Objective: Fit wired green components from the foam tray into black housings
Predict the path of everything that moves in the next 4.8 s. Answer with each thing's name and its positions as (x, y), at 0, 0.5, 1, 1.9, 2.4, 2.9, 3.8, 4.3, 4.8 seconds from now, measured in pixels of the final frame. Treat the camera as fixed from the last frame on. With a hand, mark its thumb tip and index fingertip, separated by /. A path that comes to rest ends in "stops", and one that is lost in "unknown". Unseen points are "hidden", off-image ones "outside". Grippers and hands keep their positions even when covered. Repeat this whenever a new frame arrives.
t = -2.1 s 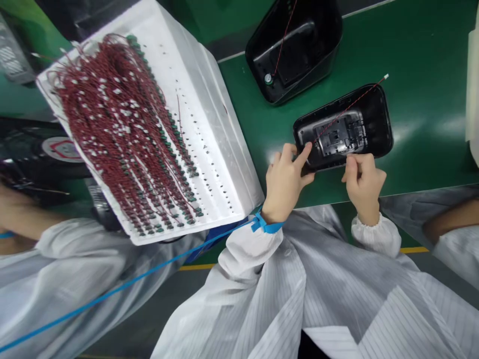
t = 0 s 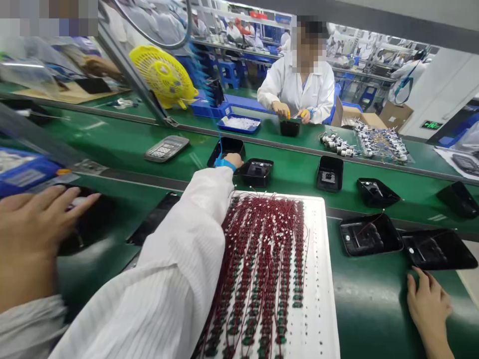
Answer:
black plastic housing: hidden (248, 140) (408, 326) (414, 311) (414, 311) (414, 311) (414, 311) (407, 296) (406, 293)
green component with red wire: hidden hidden hidden (301, 274) outside outside (380, 300) (371, 282) hidden
right hand: (409, 274)/(411, 266) (412, 271)/(410, 273) outside/(454, 317) (445, 339)/(464, 320) outside outside (391, 315)/(379, 307) (372, 281)/(369, 284) unknown

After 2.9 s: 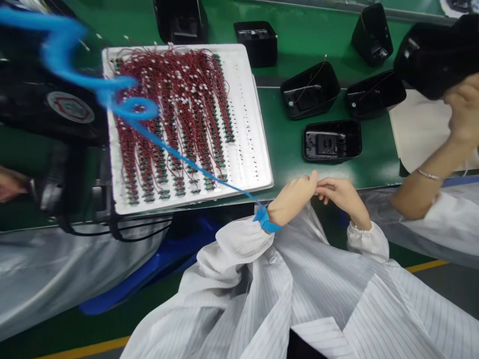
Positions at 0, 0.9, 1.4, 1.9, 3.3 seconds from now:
green component with red wire: (317, 185) (319, 150) (320, 147) hidden (331, 137)
left hand: (309, 188)/(312, 187) (308, 152)/(311, 132) (309, 162)/(311, 146) (321, 164)/(313, 143) (314, 161)/(313, 140)
right hand: (314, 189)/(312, 191) (315, 148)/(310, 148) (311, 138)/(311, 144) unknown

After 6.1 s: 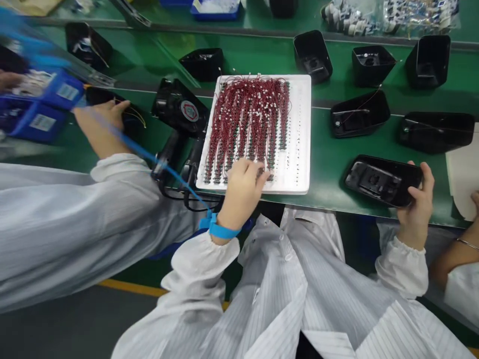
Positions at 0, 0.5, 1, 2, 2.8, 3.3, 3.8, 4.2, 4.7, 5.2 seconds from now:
black plastic housing: (383, 181) (378, 158) (377, 158) (374, 156) (374, 156) (379, 164) (382, 159) (381, 158) (390, 161) (383, 160)
green component with red wire: (263, 168) (269, 168) (265, 169) hidden (377, 170) (366, 159) (364, 158) (367, 158) (372, 163) (371, 160)
left hand: (271, 174)/(273, 167) (268, 176)/(268, 176) (264, 172)/(260, 178) (342, 214)/(362, 213) (351, 180)/(368, 174) (345, 178)/(360, 167) (345, 181)/(358, 172) (351, 183)/(357, 166) unknown
right hand: (407, 189)/(420, 164) (412, 177)/(417, 161) (373, 173)/(375, 170) (349, 214)/(348, 211) (382, 184)/(376, 187) (371, 150)/(360, 152) (364, 150)/(358, 154) (365, 153)/(359, 158) (380, 160)/(364, 160) (380, 157)/(361, 153)

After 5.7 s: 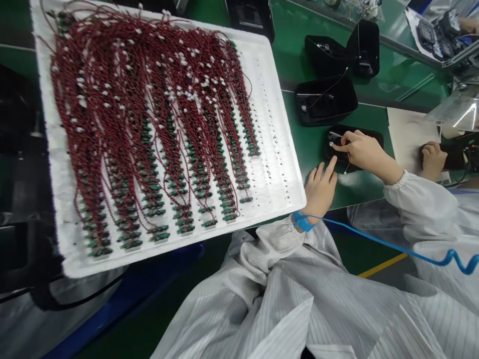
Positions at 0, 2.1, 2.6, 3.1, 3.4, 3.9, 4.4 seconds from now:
black plastic housing: (354, 148) (381, 122) stops
black plastic housing: hidden outside outside outside outside (340, 74) (370, 184)
black plastic housing: hidden outside outside outside outside (190, 59) (219, 114)

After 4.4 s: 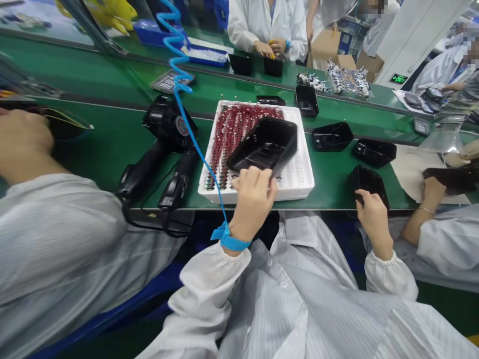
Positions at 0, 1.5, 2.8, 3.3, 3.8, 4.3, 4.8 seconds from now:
black plastic housing: (368, 187) hidden (374, 165) stops
black plastic housing: (263, 148) (342, 178) (334, 169) stops
green component with red wire: hidden hidden hidden (332, 187) (335, 182) (333, 184) (319, 174)
left hand: (271, 178)/(273, 175) (322, 193)/(327, 183) (327, 191)/(328, 177) (337, 184)/(331, 193) (330, 189)/(334, 190) (333, 189)/(333, 189) (322, 196)/(328, 196)
right hand: (359, 199)/(353, 193) (292, 151)/(288, 155) (335, 130)/(331, 131) (337, 187)/(332, 190) (344, 180)/(333, 181) (339, 182)/(329, 181) (324, 173)/(318, 178)

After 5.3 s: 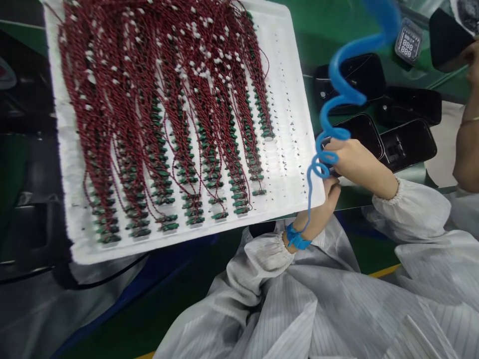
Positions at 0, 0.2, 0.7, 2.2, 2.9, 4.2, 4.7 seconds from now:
black plastic housing: (353, 146) (352, 144) (358, 146) (374, 139) (354, 138) (351, 126) (351, 126)
green component with red wire: hidden hidden hidden (348, 130) hidden (344, 119) (344, 119)
right hand: (334, 157)/(325, 166) (331, 153)/(324, 164) (322, 149)/(317, 157) (375, 164)/(359, 168) (339, 55)/(324, 70) (260, 195)/(243, 180) (254, 180)/(244, 162)

